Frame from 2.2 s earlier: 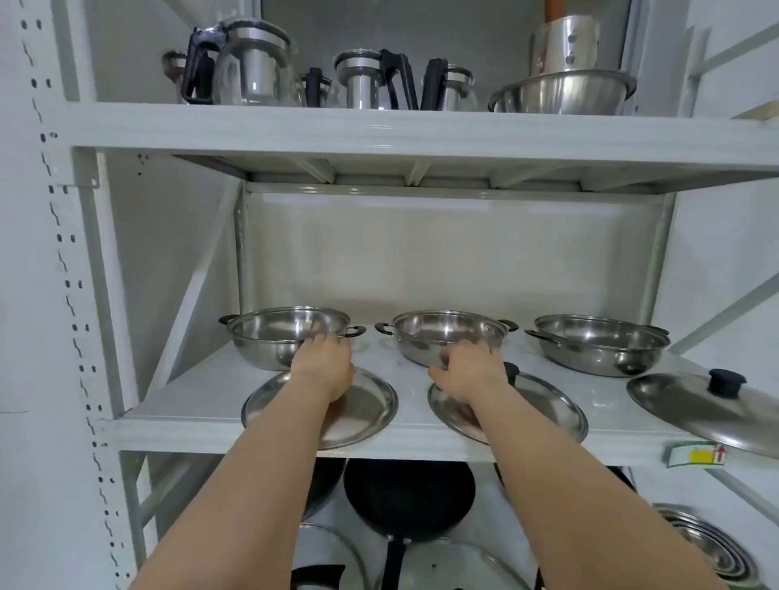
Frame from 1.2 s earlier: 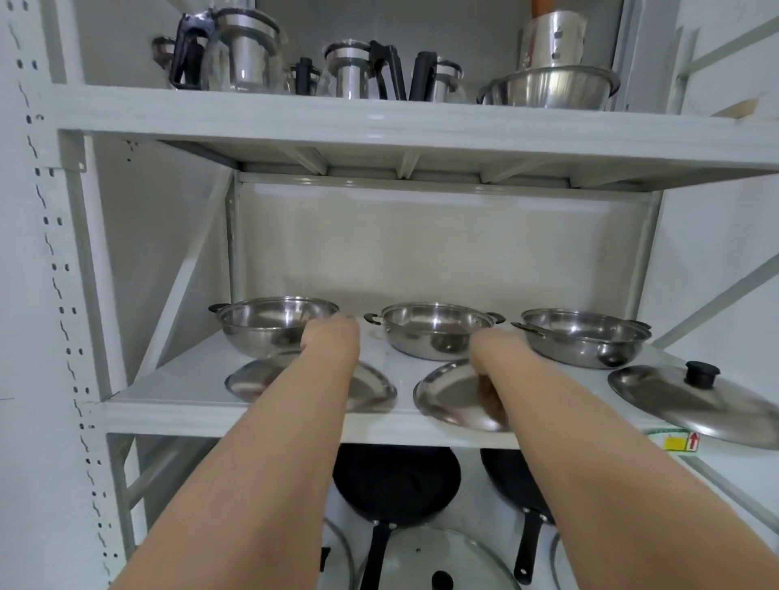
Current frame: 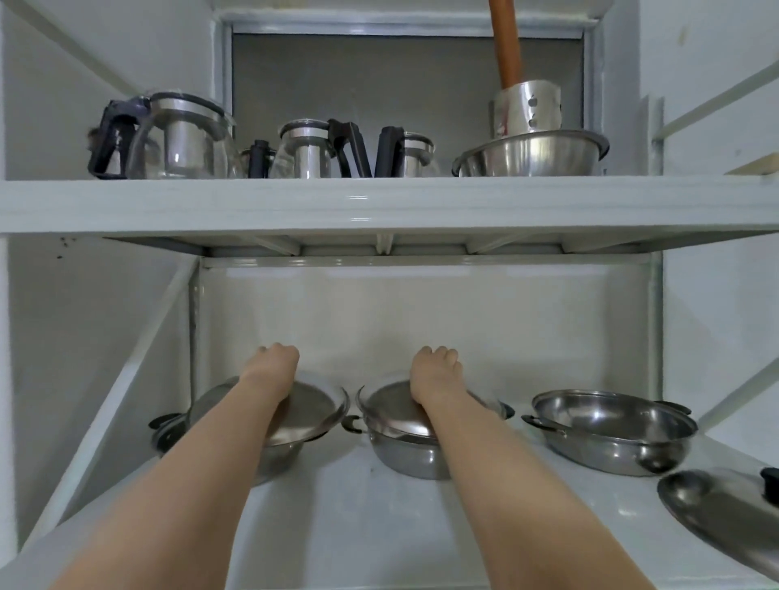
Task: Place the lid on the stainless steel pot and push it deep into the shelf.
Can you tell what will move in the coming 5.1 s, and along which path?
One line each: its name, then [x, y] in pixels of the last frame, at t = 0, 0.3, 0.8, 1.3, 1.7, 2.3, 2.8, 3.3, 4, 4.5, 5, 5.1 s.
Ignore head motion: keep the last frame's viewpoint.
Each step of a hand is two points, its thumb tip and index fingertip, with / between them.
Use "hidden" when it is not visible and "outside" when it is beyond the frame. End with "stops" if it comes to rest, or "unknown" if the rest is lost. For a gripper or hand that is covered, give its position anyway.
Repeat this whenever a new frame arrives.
steel lid with black knob: [268, 409] [250, 415] [241, 423] [235, 423] [234, 425] [234, 424] [233, 425] [236, 425] [317, 410] stops
steel lid with black knob: [733, 517] [733, 517] [733, 517] [733, 517] [733, 517] [733, 517] [733, 517] [733, 517] [733, 517] [733, 517] [769, 533] [772, 532]
left hand: [273, 364]/[280, 360] [254, 379]/[261, 374] [243, 388]/[256, 381] [234, 387]/[245, 382] [238, 390]/[246, 385] [238, 390]/[245, 388] [237, 391]/[245, 386] [247, 387]/[248, 384] [401, 369]/[407, 363] [529, 400]/[528, 389] [560, 429]/[553, 423] [562, 434]/[555, 424]
right hand: [426, 376]/[431, 356] [431, 377]/[431, 361] [432, 385]/[430, 372] [430, 387]/[428, 374] [431, 385]/[429, 374] [430, 383]/[428, 376] [431, 384]/[428, 378] [424, 382]/[427, 379] [473, 380]/[476, 373] [607, 399]/[606, 391] outside/[763, 476] outside/[776, 491]

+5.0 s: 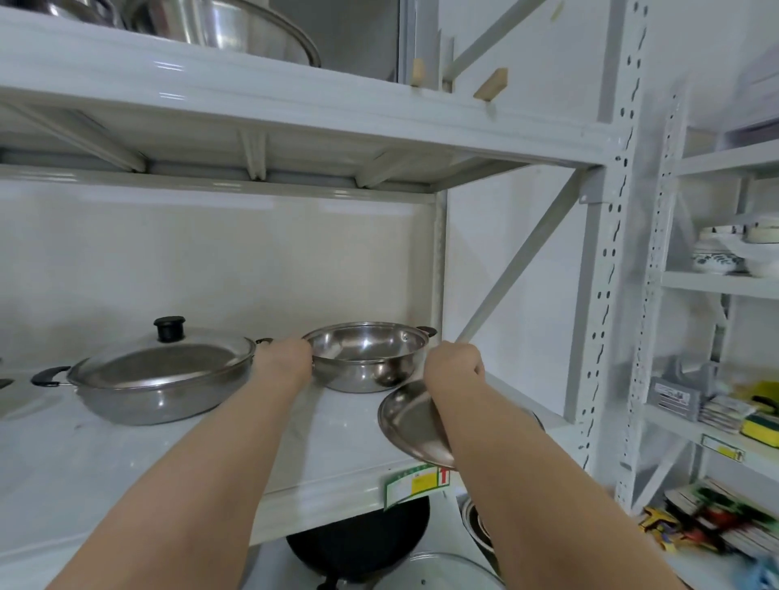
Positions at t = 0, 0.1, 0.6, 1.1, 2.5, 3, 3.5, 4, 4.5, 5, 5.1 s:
steel lid with black knob: [453, 422] [457, 423] [467, 425] [464, 364] [380, 308] [358, 336] [359, 338] stops
left hand: [294, 358]/[297, 353] [295, 363]/[299, 354] [295, 372]/[299, 356] [299, 362]/[304, 355] [298, 359]/[289, 343] [294, 338]/[287, 334] [297, 351]/[288, 340] [298, 365]/[283, 344] [291, 352]/[286, 338] [293, 351]/[293, 343] [295, 354]/[295, 343]
right hand: [455, 385]/[452, 379] [462, 392]/[458, 389] [471, 391]/[459, 391] [468, 321]/[464, 318] [373, 284]/[384, 279] [351, 311]/[359, 311] [355, 313]/[367, 310] stops

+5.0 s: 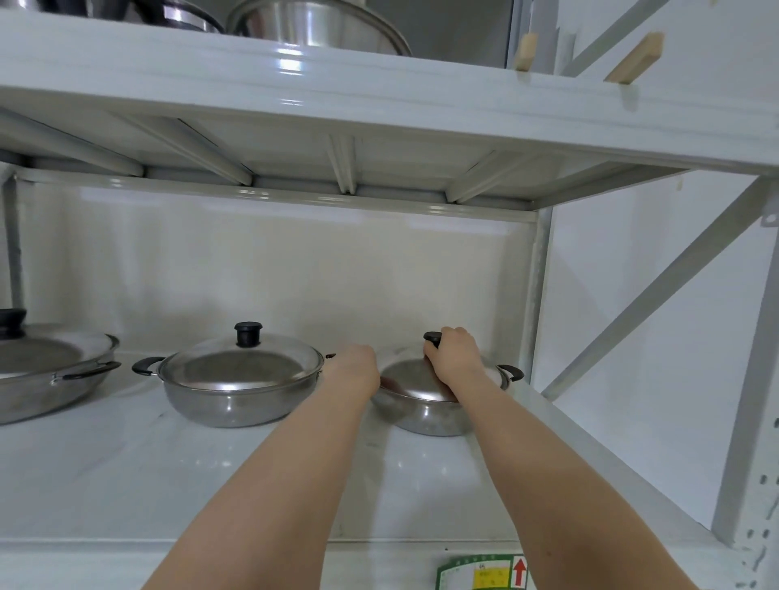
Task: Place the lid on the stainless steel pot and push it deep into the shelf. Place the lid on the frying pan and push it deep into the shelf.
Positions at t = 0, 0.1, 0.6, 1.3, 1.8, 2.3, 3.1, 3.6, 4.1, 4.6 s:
dark frying pan with wooden handle: hidden hidden hidden outside outside outside outside outside outside [9, 576]
left hand: [357, 375]/[360, 365] [359, 378]/[362, 366] [366, 370]/[371, 357] [322, 367]/[331, 367] [41, 454]/[71, 439] outside outside outside outside outside
right hand: [431, 339]/[443, 344] [430, 338]/[443, 343] [429, 343]/[433, 341] [353, 345]/[359, 354] [73, 422]/[87, 444] outside outside outside outside outside

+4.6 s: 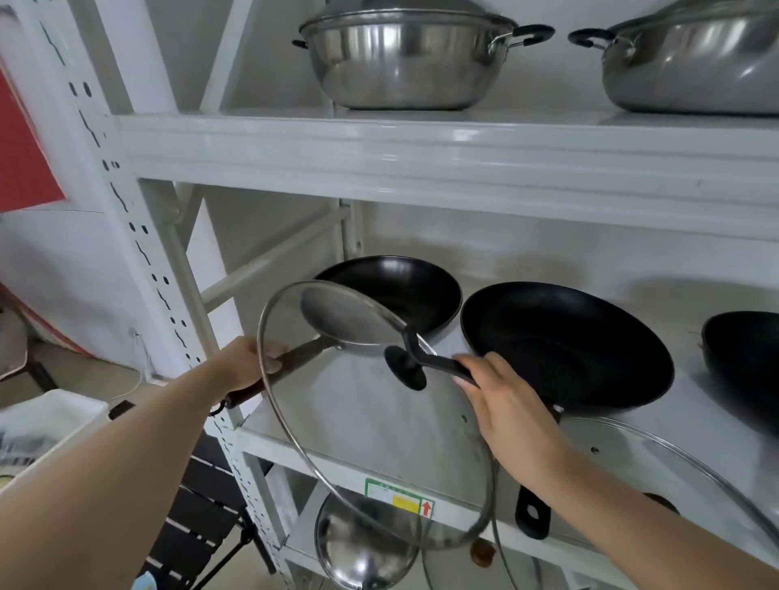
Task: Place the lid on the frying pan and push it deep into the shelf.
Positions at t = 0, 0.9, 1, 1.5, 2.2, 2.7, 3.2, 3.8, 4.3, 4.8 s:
glass lid with black stand handle: [380, 408] [383, 301] [385, 299] [383, 302] [369, 295] stops
glass lid with wooden knob: [645, 499] [645, 499] [645, 499] [645, 499] [645, 499] [645, 499] [659, 565] outside [776, 525] [623, 347]
dark frying pan with wooden handle: [383, 300] [385, 316] [387, 314] [385, 316] [370, 310] stops
black frying pan with black handle: [567, 346] [567, 346] [567, 346] [567, 346] [567, 346] [567, 346] [539, 340] [542, 344] [563, 350] [537, 355]
left hand: [270, 373]/[280, 369] [302, 359]/[304, 352] [304, 357]/[306, 351] [308, 358]/[308, 350] [400, 354]/[385, 324] [587, 416]/[558, 394] [531, 454]/[515, 442] [513, 462]/[509, 452] [560, 506]/[555, 501] [563, 469]/[563, 469]
right hand: [461, 386]/[451, 360] [408, 268]/[403, 266] [407, 269]/[402, 267] [404, 267]/[400, 267] [460, 288]/[487, 289] [612, 358]/[622, 348] [600, 489]/[620, 473] [741, 558]/[770, 569] [772, 415]/outside [627, 273]/[630, 298]

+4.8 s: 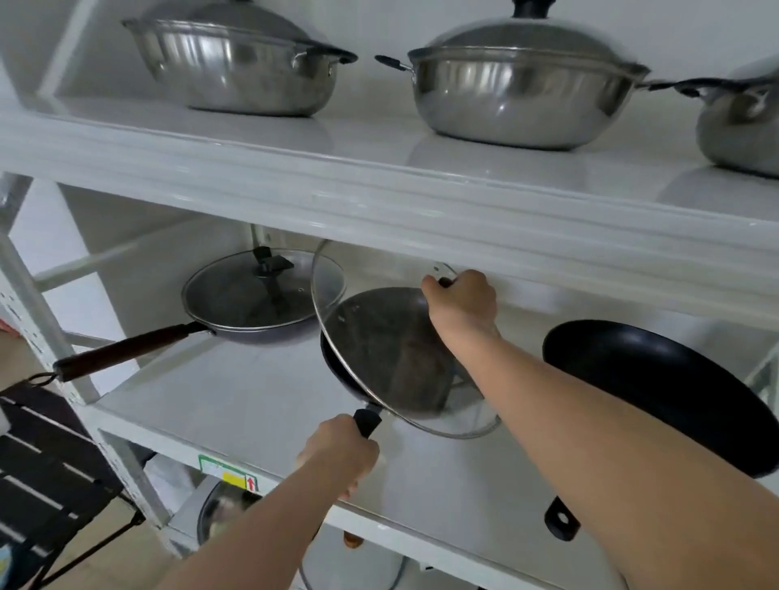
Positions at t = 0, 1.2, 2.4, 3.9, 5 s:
glass lid with wooden knob: [408, 341] [423, 355] [413, 350] stops
black frying pan with black handle: [396, 349] [415, 365] stops
black frying pan with black handle: [663, 389] [663, 389] [663, 389] [599, 378] [606, 379]
left hand: [352, 448]/[357, 448] [355, 414]/[356, 408] [359, 415]/[351, 408] [588, 492]/[577, 474] [603, 488]/[592, 469]
right hand: [432, 276]/[439, 299] [406, 305]/[416, 307] [419, 325]/[444, 307] outside outside

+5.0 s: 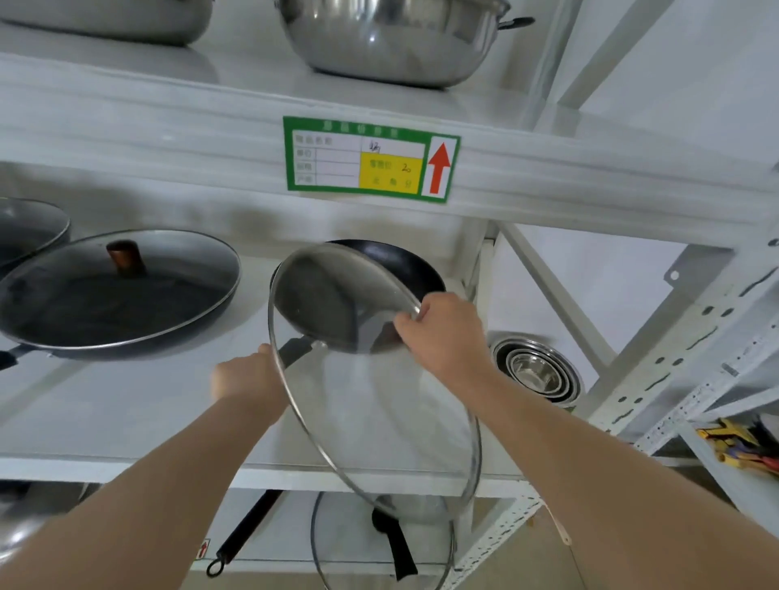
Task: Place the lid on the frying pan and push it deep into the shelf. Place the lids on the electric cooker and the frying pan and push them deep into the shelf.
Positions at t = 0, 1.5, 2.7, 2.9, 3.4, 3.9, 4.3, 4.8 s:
glass lid with wooden knob: [375, 380] [373, 295] [376, 278] [376, 278] [376, 278] [376, 278] hidden hidden
black frying pan with black handle: [362, 292] [371, 308] [367, 292] [367, 292] [367, 292] [367, 292] [367, 292] hidden
shiny domed steel lid: [30, 513] [30, 513] [30, 513] [30, 513] [30, 513] [30, 513] [30, 513] [13, 510]
glass lid with amber crown knob: [123, 514] [123, 514] [123, 514] [123, 514] [123, 514] [123, 514] [123, 514] [110, 524]
left hand: [272, 373]/[268, 360] [293, 360]/[290, 353] outside outside outside outside [33, 462]/[41, 462] [5, 506]/[5, 496]
right hand: [406, 313]/[419, 331] [353, 262]/[365, 244] outside/[19, 324] outside outside outside [59, 469]/[66, 464] [142, 478]/[163, 463]

